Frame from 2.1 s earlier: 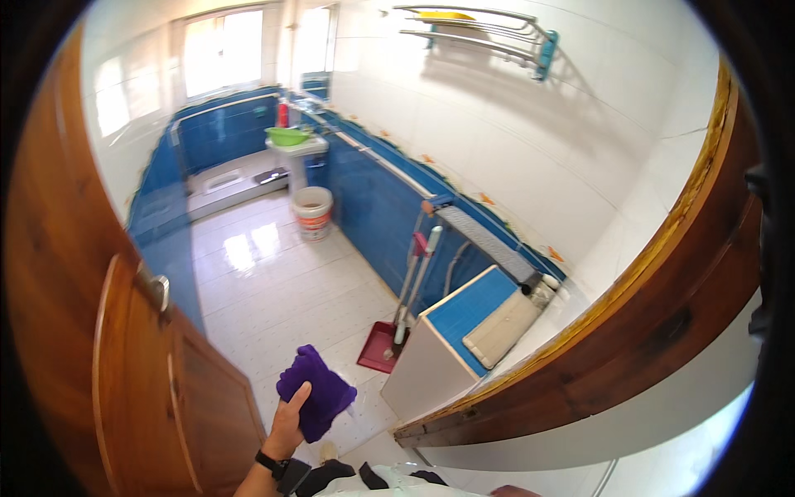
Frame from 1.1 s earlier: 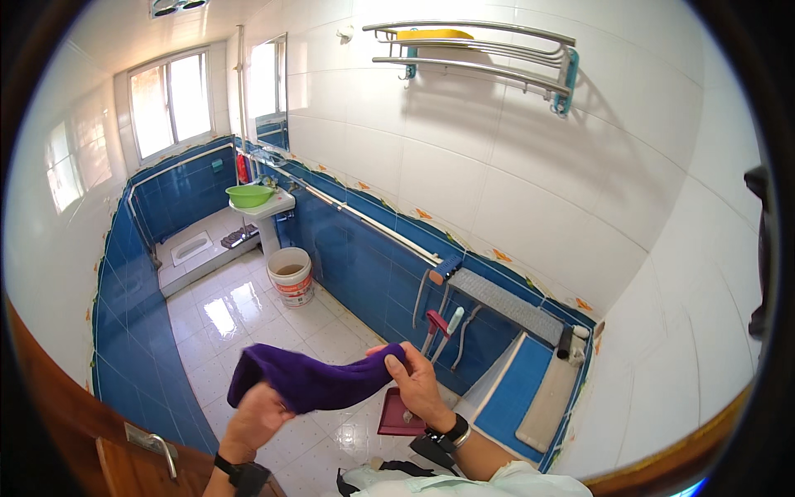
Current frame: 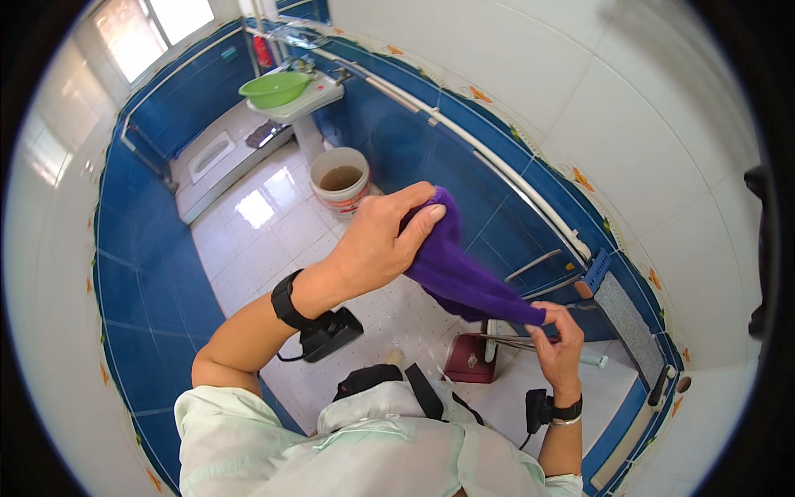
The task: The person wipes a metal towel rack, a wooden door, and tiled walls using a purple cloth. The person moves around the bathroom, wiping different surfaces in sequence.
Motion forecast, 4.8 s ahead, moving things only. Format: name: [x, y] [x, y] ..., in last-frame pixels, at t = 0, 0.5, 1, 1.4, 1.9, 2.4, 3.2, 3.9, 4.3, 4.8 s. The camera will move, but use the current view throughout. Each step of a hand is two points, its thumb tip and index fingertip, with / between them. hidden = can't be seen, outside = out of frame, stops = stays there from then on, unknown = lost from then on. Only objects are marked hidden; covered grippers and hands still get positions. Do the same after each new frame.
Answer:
purple cloth: [460, 273] [501, 332] hidden hidden [691, 39] hidden [662, 16] hidden hidden hidden
left hand: [442, 214]/[435, 204] [472, 230]/[469, 203] [592, 54]/[606, 20] unknown
right hand: [531, 330]/[537, 320] [520, 308]/[526, 294] unknown

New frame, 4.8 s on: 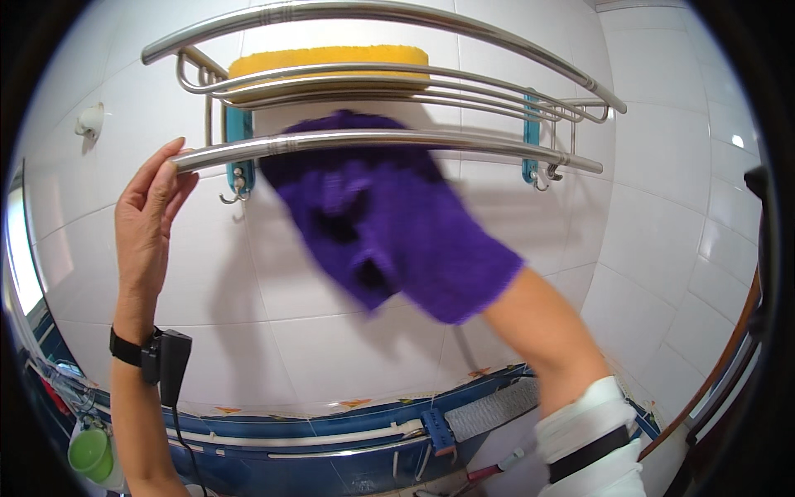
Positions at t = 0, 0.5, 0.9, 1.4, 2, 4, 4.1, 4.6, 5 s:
purple cloth: [385, 217] [415, 222] [511, 241] [381, 174] [603, 186] [312, 142] [315, 131] [623, 163] [642, 216]
left hand: [168, 166]/[182, 145] [173, 165]/[188, 149] [186, 132]/[183, 92] [211, 125]/[208, 81] [234, 112]/[232, 80] [215, 84]/[203, 30] [210, 81]/[204, 36] [203, 103]/[196, 21] [228, 95]/[232, 26]
right hand: [347, 210]/[335, 173] [385, 176]/[382, 159] [459, 213]/[454, 200] [382, 155]/[368, 130] [603, 130]/[605, 103] [433, 122]/[417, 82] [427, 120]/[410, 81] [587, 83]/[568, 55] [630, 167]/[626, 137]

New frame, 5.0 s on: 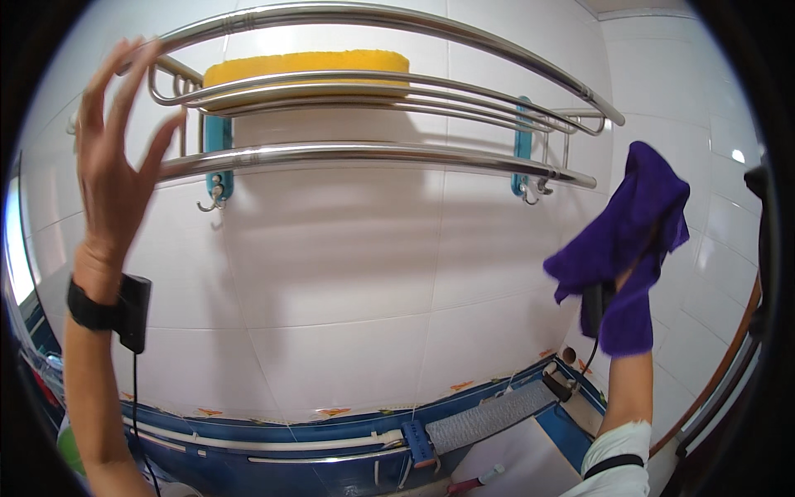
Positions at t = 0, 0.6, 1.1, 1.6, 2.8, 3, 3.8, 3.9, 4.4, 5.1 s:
purple cloth: [627, 236] [382, 183] [483, 186] [521, 218] [572, 109] [591, 126] [610, 131] [642, 155] [490, 216] [298, 225]
left hand: [181, 116]/[176, 47] [227, 164]/[241, 77] [192, 207]/[188, 145] [195, 129]/[200, 112] [282, 59]/[253, 82] [264, 92]/[257, 71] [245, 131]/[257, 61] [249, 127]/[258, 58] [237, 131]/[248, 71] [162, 208]/[169, 143]
right hand: [617, 183]/[614, 151] [329, 142]/[326, 134] [473, 114]/[468, 97] [497, 144]/[492, 125] [521, 36]/[523, 56] [552, 49]/[555, 74] [588, 62]/[582, 49] [657, 102]/[656, 84] [455, 224]/[465, 198] [309, 244]/[307, 237]

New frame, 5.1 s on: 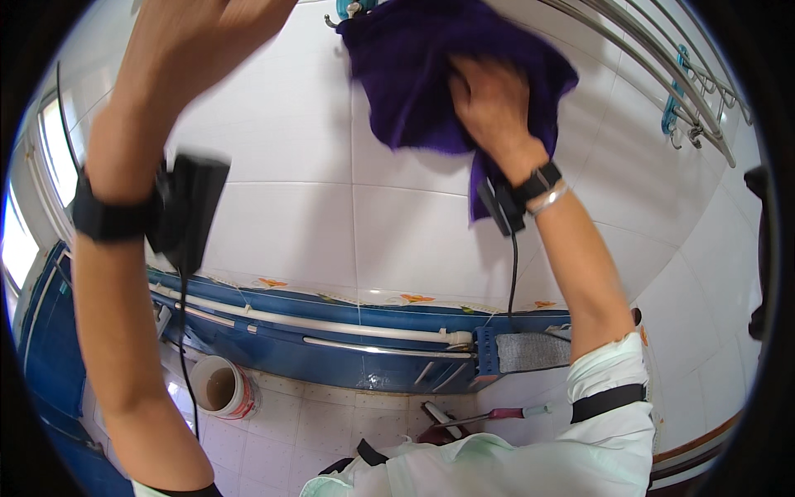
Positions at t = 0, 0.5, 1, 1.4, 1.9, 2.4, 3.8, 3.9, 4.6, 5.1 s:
purple cloth: [441, 75] [388, 247] [446, 254] [616, 229] [404, 287] [539, 311] [721, 129] [720, 169] [621, 317] [654, 373]
left hand: outside [241, 403]/[239, 391] [269, 400]/[271, 391] [275, 404]/[276, 399] [283, 393]/[287, 388] [277, 364]/[280, 353] [534, 178]/[545, 146] [535, 174]/[544, 142] [534, 157]/[556, 143] [647, 345]/[653, 315]
right hand: [451, 98]/[449, 90] [396, 253]/[388, 244] [431, 269]/[425, 251] [604, 224]/[618, 219] [379, 288]/[385, 274] [538, 286]/[554, 295] [710, 90]/[714, 97] [710, 131]/[714, 139] [628, 317]/[633, 297] [699, 346]/[692, 331]

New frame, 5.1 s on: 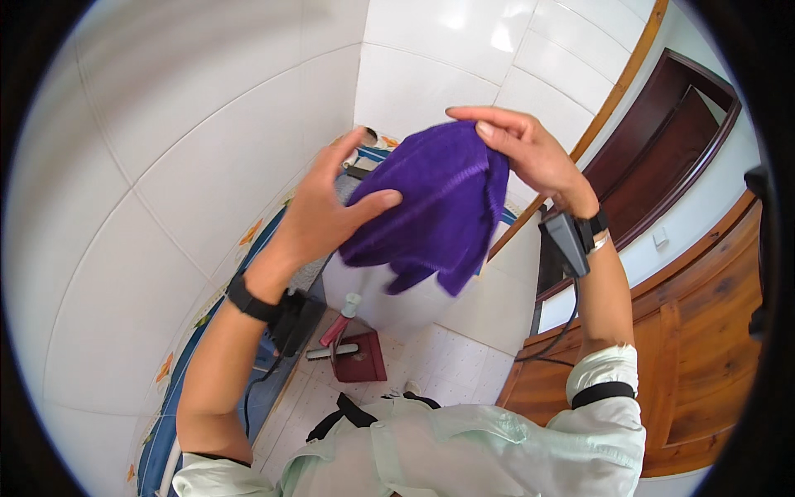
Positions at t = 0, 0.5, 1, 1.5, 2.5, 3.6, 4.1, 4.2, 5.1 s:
purple cloth: [432, 205] [525, 181] [510, 187] [521, 179] [510, 205] [495, 240] [515, 158] [531, 90] [554, 37]
left hand: [385, 190]/[368, 145] [498, 120]/[501, 109] [461, 141]/[475, 105] [485, 177]/[486, 175] [416, 143]/[434, 154] [465, 238]/[473, 208] [469, 102]/[465, 91] [487, 39]/[477, 28] [559, 49]/[570, 22]
right hand: [477, 127]/[449, 116] [555, 155]/[545, 136] [555, 144]/[543, 153] [544, 110]/[525, 124] [574, 143]/[568, 149] [533, 239]/[522, 232] [561, 150]/[566, 150] [581, 93]/[587, 92] [592, 66]/[585, 44]

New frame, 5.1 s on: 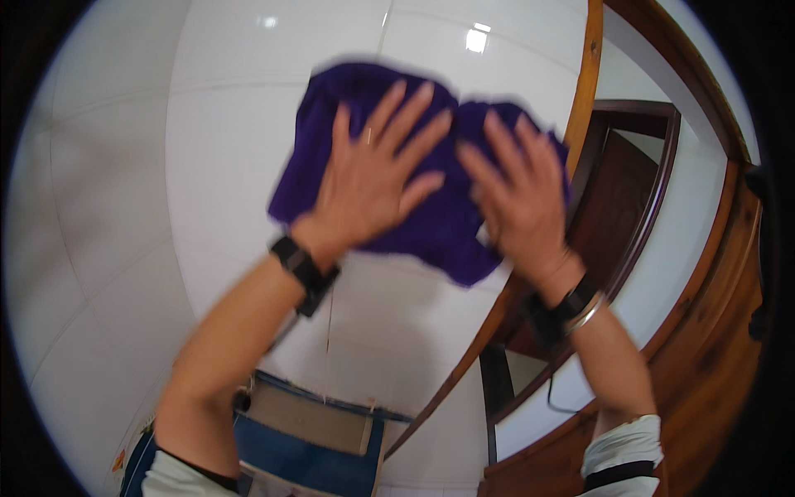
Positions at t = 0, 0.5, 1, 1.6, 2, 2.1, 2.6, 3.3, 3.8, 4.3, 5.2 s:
purple cloth: [416, 168] [461, 42] outside [222, 169] [281, 319] [288, 329] [260, 317] [302, 339] [372, 392] [210, 265] [244, 216]
left hand: [428, 184]/[438, 129] [487, 74]/[474, 2] outside [205, 169]/[186, 141] [279, 330]/[247, 311] [288, 335]/[254, 314] [263, 325]/[235, 312] [302, 347]/[272, 321] [377, 397]/[345, 380] [235, 271]/[198, 254] [250, 244]/[221, 226]
right hand: [487, 195]/[470, 162] [506, 53]/[501, 9] outside [222, 188]/[210, 147] [295, 334]/[272, 314] [311, 339]/[286, 322] [260, 319]/[244, 301] [315, 347]/[294, 332] [396, 399]/[375, 387] [402, 231]/[373, 193] [452, 222]/[445, 183]

